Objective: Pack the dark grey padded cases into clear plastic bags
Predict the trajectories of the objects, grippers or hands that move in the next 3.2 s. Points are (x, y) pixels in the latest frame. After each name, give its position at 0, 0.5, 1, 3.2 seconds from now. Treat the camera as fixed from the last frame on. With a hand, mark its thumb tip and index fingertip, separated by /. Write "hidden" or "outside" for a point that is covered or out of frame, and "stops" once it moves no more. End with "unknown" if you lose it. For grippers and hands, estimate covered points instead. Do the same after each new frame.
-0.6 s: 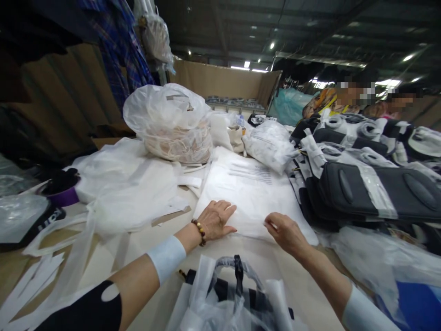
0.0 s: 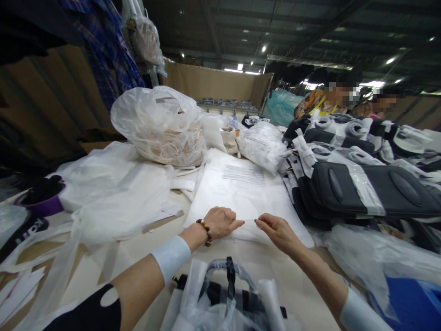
clear plastic bag with printed text: (241, 195) (242, 198) (238, 212) (233, 268)
left hand: (243, 222)/(231, 225) (192, 207)/(197, 212) (173, 219)/(173, 219) (156, 307)/(164, 288)
right hand: (256, 220)/(260, 231) (282, 237)/(272, 237) (295, 254)/(300, 253) outside/(286, 328)

